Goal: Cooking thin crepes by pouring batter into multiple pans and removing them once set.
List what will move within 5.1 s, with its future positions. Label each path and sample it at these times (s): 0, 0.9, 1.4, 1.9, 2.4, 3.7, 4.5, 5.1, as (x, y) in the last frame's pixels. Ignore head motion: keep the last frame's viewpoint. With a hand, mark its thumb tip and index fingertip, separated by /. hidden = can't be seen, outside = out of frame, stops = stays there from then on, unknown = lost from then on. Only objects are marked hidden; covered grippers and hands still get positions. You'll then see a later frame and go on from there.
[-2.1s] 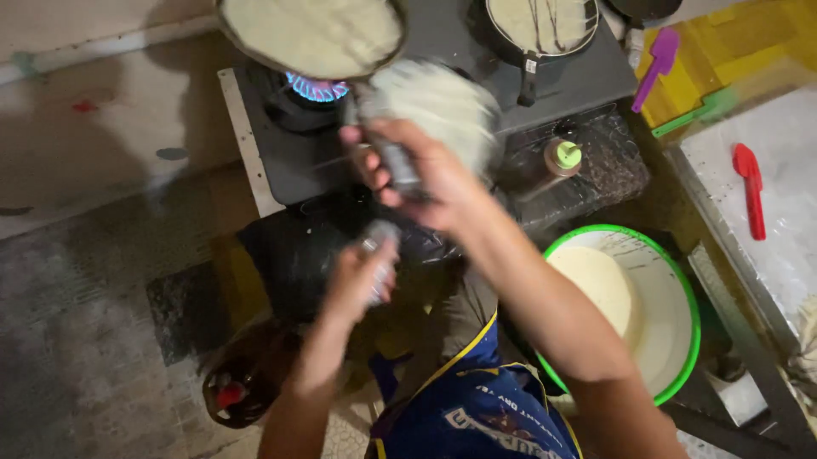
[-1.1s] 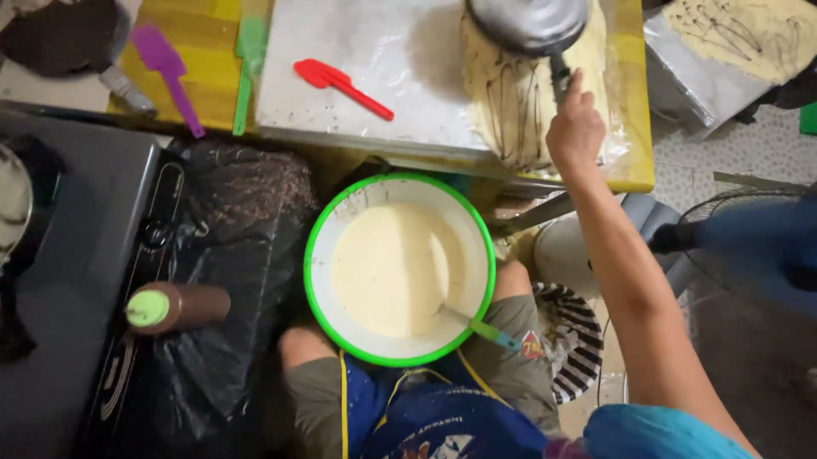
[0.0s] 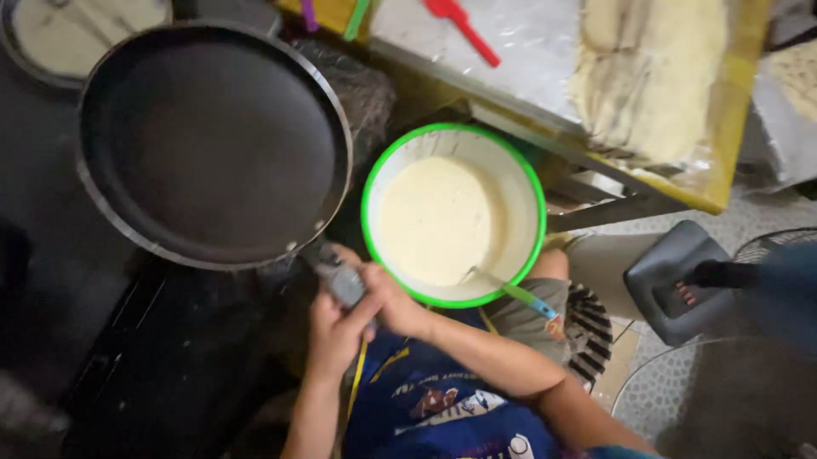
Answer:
black frying pan with wrapped handle: (214, 147) (246, 212) (116, 258) (153, 306) (469, 254) (91, 312) (416, 221) (396, 200)
chocolate squeeze bottle with green cap: (259, 162) (259, 162) (259, 162) (296, 125) (510, 227) hidden (231, 216) (231, 216)
ladle with green handle: (513, 292) (513, 292) (513, 292) (513, 292) (513, 292) (513, 292) (535, 265) (477, 238)
left hand: (382, 288)/(360, 260) (358, 334)/(348, 339) (308, 374)/(304, 374) (259, 409)/(272, 418) (437, 342)/(428, 361) (274, 423)/(278, 418) (369, 299)/(346, 306) (380, 267)/(380, 290)
right hand: (374, 263)/(346, 286) (517, 219)/(521, 220) (483, 210)/(504, 177) (269, 159)/(300, 120) (522, 266)/(516, 214) (298, 259)/(306, 202) (591, 287)/(592, 276) (551, 287)/(542, 253)

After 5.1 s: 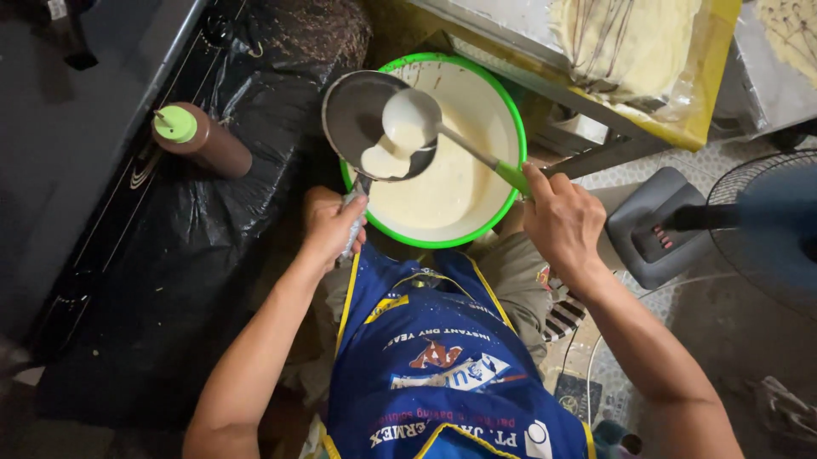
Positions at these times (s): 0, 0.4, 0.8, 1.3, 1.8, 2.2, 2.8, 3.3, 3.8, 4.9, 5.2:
black frying pan with wrapped handle: (377, 125) (393, 127) (446, 135) (467, 151) (453, 140) (445, 148) (404, 116) outside outside (158, 14) (158, 14)
green-bottomed frying pan: (66, 28) (66, 28) (66, 28) (66, 28) (66, 28) (66, 28) (66, 28) outside outside outside outside
ladle with green handle: (460, 143) (457, 134) (465, 153) (525, 138) (528, 133) (478, 212) hidden hidden (491, 236) stops
left hand: (363, 196)/(364, 221) (388, 223)/(397, 242) (419, 203)/(420, 229) (423, 239)/(413, 255) (415, 233)/(405, 249) (359, 227)/(344, 215) (384, 217)/(372, 229) (327, 135)/(333, 149) outside (351, 160)/(376, 165) (444, 117)/(429, 90)
right hand: (535, 202)/(526, 166) (540, 197)/(527, 162) (531, 215)/(530, 183) (565, 211)/(572, 186) (573, 209)/(580, 183) (513, 243)/(507, 227) (432, 191)/(430, 173) outside outside/(390, 8) (666, 22)/outside (508, 42)/(507, 71)

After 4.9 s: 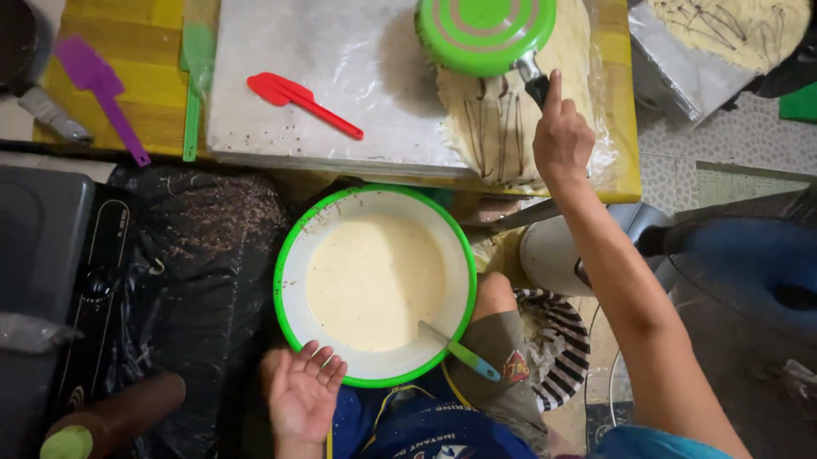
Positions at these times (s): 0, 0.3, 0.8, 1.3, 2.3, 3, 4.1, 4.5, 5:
green-bottomed frying pan: (486, 26) (285, 95) outside (215, 441) (191, 422) (230, 439) (315, 339) (302, 353) (341, 313)
chocolate squeeze bottle with green cap: (115, 416) (115, 416) (115, 416) (319, 382) (318, 312) (106, 403) stops
ladle with green handle: (460, 351) (460, 351) (460, 351) (460, 351) (460, 351) (439, 347) (385, 354) (373, 326) (387, 357)
left hand: (284, 355)/(314, 345) (353, 331)/(331, 296) outside outside outside outside (316, 376)/(326, 392) (315, 390)/(328, 407) (353, 357)/(366, 375)
right hand: (558, 114)/(561, 75) (397, 221)/(408, 242) (136, 454)/(125, 364) (319, 428)/(321, 349) (290, 322)/(305, 268) (458, 344)/(458, 331) (472, 369)/(461, 340) (461, 346)/(450, 320) (467, 379)/(460, 355)

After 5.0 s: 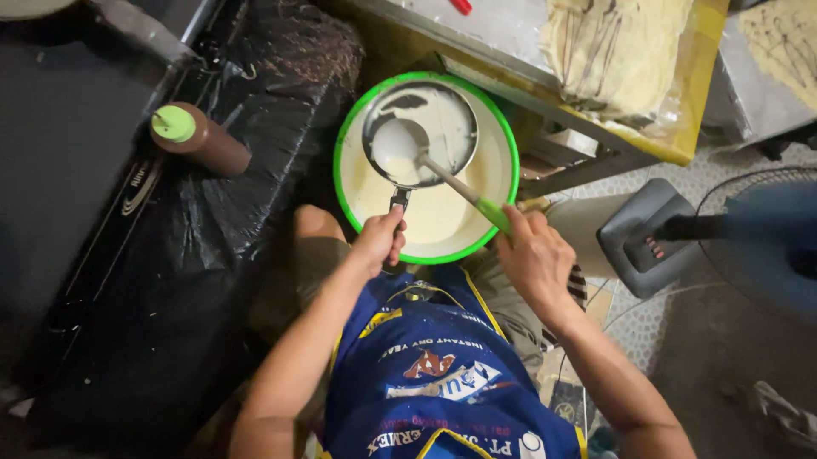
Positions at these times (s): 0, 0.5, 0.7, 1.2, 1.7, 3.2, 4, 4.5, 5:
black frying pan with wrapped handle: hidden hidden hidden hidden hidden outside (430, 100) outside outside
green-bottomed frying pan: (420, 134) (442, 169) (443, 164) (440, 155) (398, 149) (10, 313) outside hidden hidden
ladle with green handle: (449, 181) (484, 163) (502, 166) (485, 184) (495, 190) hidden (493, 254) stops
left hand: (398, 206)/(403, 228) (395, 235)/(391, 255) (395, 240)/(394, 259) (395, 234)/(395, 254) (355, 226)/(338, 239) (200, 354)/(231, 358) outside/(18, 308) unknown
right hand: (504, 234)/(507, 208) (518, 221)/(527, 201) (539, 229)/(548, 205) (529, 243)/(536, 221) (522, 234)/(532, 223) outside (507, 224)/(475, 211) (634, 94)/(669, 47) (664, 63)/(667, 32)

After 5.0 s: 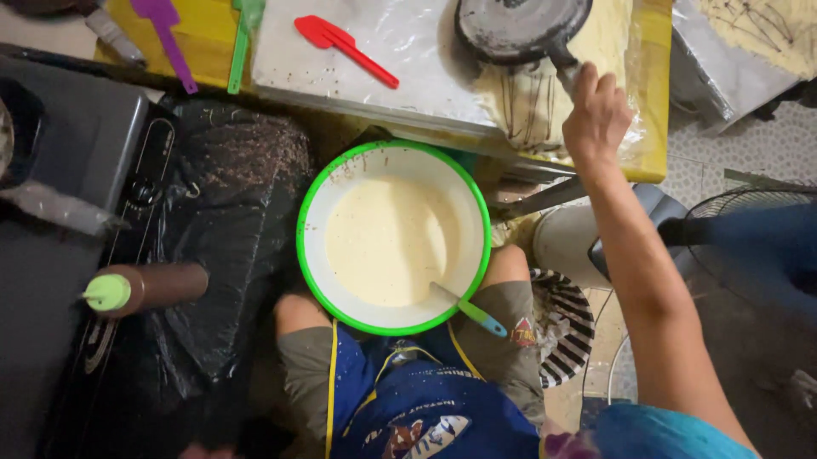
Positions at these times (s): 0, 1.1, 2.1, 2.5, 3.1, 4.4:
black frying pan with wrapped handle: (523, 19) (74, 453) (372, 294) (77, 400) (309, 312) (312, 257)
chocolate squeeze bottle with green cap: (147, 288) (137, 275) (439, 338) (234, 274) (149, 307) (149, 307)
ladle with green handle: (468, 310) hidden hidden hidden (450, 304) (380, 269)
right hand: (596, 101)/(589, 73) (151, 308)/(154, 253) (440, 359)/(442, 303) (230, 314)/(234, 264) (481, 298)/(488, 285) (477, 290)/(463, 265)

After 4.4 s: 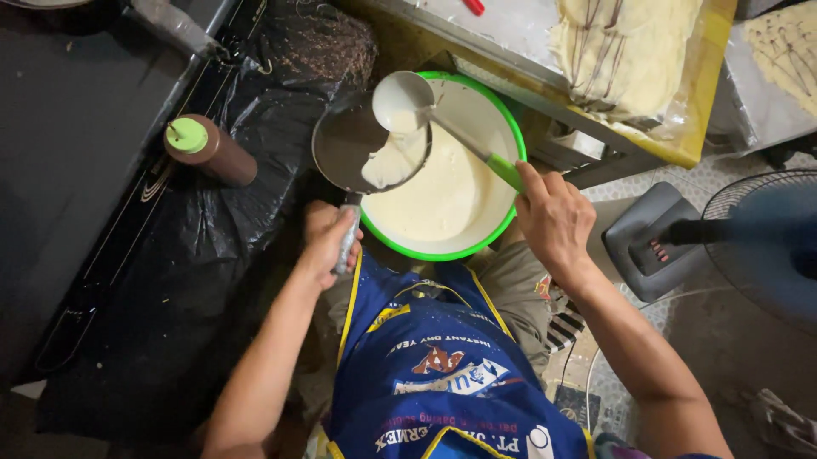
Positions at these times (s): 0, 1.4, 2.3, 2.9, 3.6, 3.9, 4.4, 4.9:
black frying pan with wrapped handle: (166, 20) (166, 20) (166, 20) (166, 20) outside outside outside outside
black frying pan with wrapped handle: (371, 143) (458, 165) (420, 162) (433, 162) outside outside (192, 31) (192, 31)
ladle with green handle: (457, 135) (510, 150) (493, 218) (484, 236) (497, 247) stops
left hand: (352, 208)/(361, 234) (438, 255)/(437, 269) (378, 238)/(352, 240) (381, 236)/(363, 235) (297, 111)/(319, 133) (171, 1)/(195, 16) (166, 49)/(227, 34) (384, 191)/(414, 203)
right hand: (524, 197)/(521, 165) (567, 224)/(570, 192) (530, 249)/(534, 240) (498, 258)/(503, 236) outside outside (598, 133)/(591, 126) (637, 97)/(658, 57)

